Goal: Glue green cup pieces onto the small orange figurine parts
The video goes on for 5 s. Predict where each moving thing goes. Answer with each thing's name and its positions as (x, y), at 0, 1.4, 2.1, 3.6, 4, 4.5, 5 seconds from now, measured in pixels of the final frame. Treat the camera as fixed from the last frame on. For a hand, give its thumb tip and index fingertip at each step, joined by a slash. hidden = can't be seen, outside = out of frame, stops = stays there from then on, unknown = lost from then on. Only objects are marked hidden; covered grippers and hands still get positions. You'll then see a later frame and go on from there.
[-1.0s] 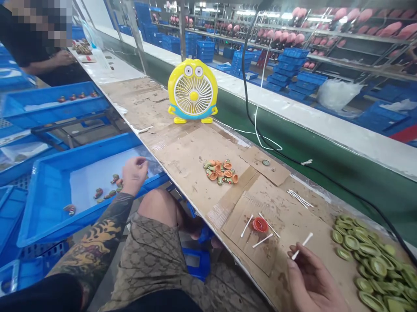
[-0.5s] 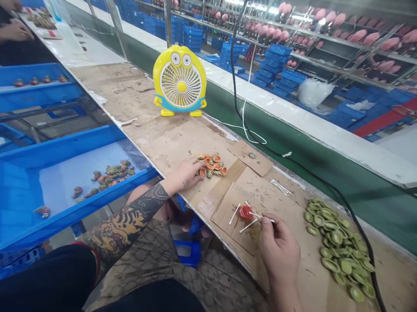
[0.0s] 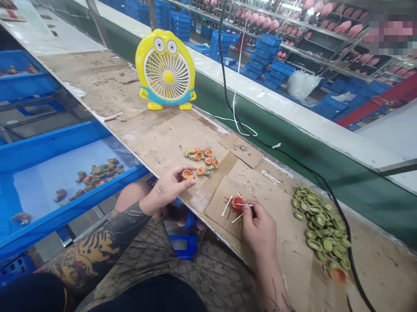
white cotton swab: (244, 205) (237, 216) (241, 212) (239, 212) (243, 206) (239, 212) (237, 211)
orange and green figurine part: (187, 174) (215, 211) (216, 211) (216, 209) (209, 198) (213, 205) (213, 207)
left hand: (195, 180)/(194, 169) (219, 218)/(221, 207) (216, 220)/(223, 208) (218, 213)/(222, 203) (215, 206)/(216, 193) (218, 215)/(218, 200) (220, 220)/(221, 204)
right hand: (244, 203)/(240, 203) (242, 219)/(239, 216) (246, 213)/(243, 211) (245, 214)/(242, 211) (245, 205)/(242, 205) (245, 212)/(240, 211) (241, 212)/(237, 211)

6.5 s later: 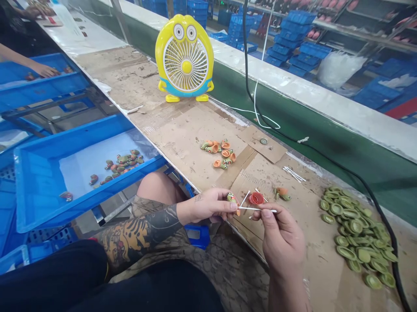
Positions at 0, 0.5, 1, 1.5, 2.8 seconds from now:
orange and green figurine part: (233, 204) (230, 201) (235, 206) (239, 211) (241, 229)
green cup piece: hidden hidden (301, 243) (303, 244) (251, 232)
left hand: (241, 208)/(237, 209) (238, 207)/(233, 205) (244, 217)/(240, 207) (245, 225)/(244, 208) (249, 256)/(250, 229)
right hand: (265, 210)/(260, 209) (306, 215)/(309, 207) (308, 245)/(304, 239) (291, 239)/(292, 237) (251, 239)/(251, 236)

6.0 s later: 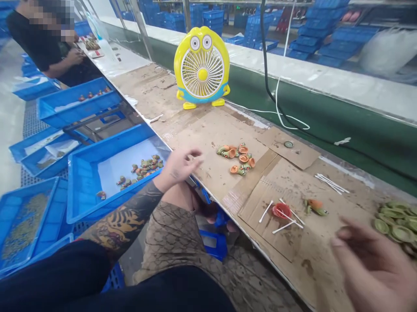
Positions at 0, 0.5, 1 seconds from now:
white cotton swab: (289, 218) (291, 215) (298, 213)
orange and green figurine part: (237, 170) (241, 171) (246, 178)
left hand: (199, 159)/(198, 153) (241, 176)/(238, 165) (244, 170)/(245, 170)
right hand: (316, 234)/(326, 223) (290, 216)/(288, 215) (298, 216)/(296, 214)

